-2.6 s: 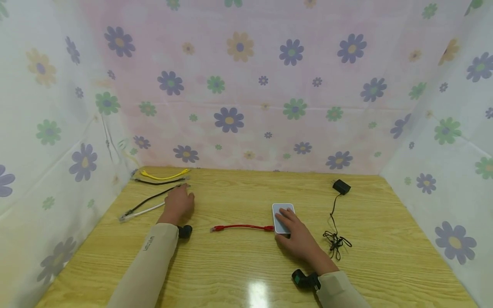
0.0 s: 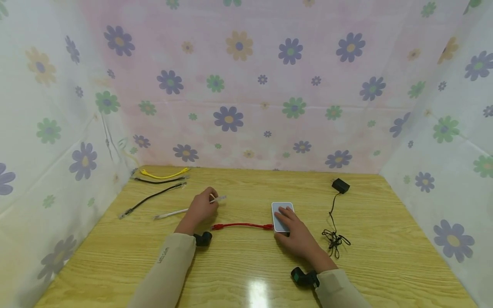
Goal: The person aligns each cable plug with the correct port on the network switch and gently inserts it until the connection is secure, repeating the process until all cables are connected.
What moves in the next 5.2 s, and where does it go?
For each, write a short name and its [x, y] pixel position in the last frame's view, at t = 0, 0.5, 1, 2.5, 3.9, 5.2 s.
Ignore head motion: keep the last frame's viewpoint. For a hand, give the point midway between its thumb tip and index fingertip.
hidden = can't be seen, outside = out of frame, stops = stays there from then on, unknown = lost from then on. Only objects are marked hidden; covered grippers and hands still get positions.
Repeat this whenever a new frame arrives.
white ethernet cable: [190, 209] [196, 209] [203, 210] [224, 217] [232, 220] [234, 222]
left hand: [212, 200] [218, 200] [225, 204] [247, 215] [257, 220] [259, 221]

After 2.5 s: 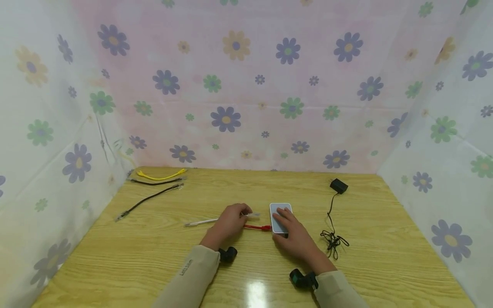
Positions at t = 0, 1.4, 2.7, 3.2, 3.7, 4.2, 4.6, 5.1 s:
white ethernet cable: [222, 219] [230, 222] [232, 223] stops
left hand: [245, 216] [255, 221] [257, 222] stops

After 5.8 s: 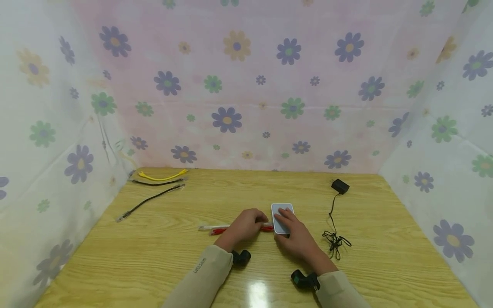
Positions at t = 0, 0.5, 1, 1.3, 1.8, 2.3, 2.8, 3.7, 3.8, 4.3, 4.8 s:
left hand: [261, 223] [260, 222] [252, 215] [246, 210] [234, 204] [218, 200] [203, 194] [187, 188] [185, 187] [181, 187] [180, 196]

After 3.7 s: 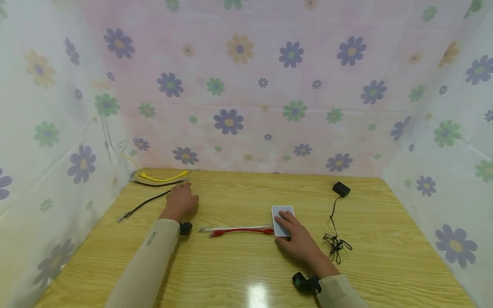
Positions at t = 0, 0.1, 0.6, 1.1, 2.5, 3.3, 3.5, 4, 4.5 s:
black ethernet cable: [152, 198] [152, 198] [153, 199] [158, 202] [181, 203] [191, 207] [193, 208] [201, 209] [208, 211]
left hand: [188, 189] [186, 188] [182, 188] [181, 197] [201, 200] [213, 203] [215, 203] [224, 206] [231, 210]

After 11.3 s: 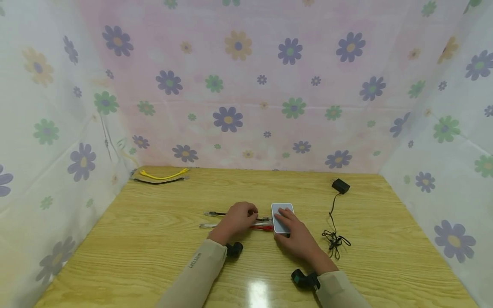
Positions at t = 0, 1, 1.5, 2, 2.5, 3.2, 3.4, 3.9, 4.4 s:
left hand: [254, 215] [223, 199] [208, 190] [196, 183] [186, 181] [180, 180] [180, 180] [180, 184] [181, 189]

